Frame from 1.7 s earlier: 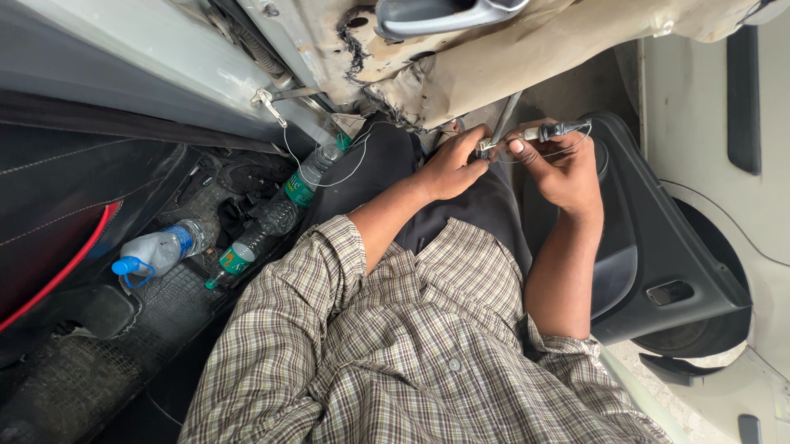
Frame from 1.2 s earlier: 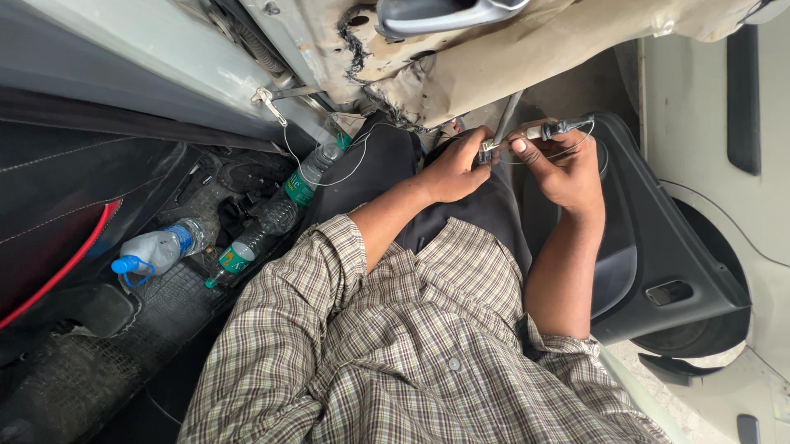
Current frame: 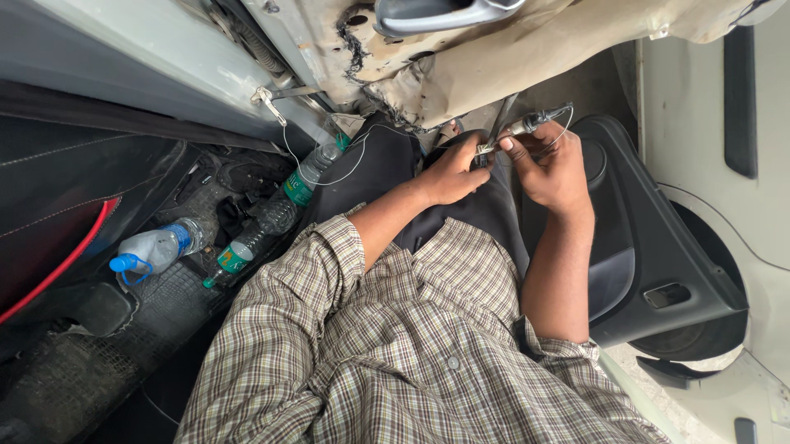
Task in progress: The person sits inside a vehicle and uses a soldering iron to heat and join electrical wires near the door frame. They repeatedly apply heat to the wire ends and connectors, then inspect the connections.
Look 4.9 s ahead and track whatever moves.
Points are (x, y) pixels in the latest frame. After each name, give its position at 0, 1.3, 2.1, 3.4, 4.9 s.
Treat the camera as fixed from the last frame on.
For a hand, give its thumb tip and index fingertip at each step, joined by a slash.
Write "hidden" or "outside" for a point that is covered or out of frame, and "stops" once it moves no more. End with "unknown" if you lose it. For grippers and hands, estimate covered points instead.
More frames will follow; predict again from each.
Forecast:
left hand: (487, 172)/(493, 147) (488, 170)/(489, 153) (487, 179)/(492, 148) (485, 181)/(486, 150) (493, 179)/(478, 139)

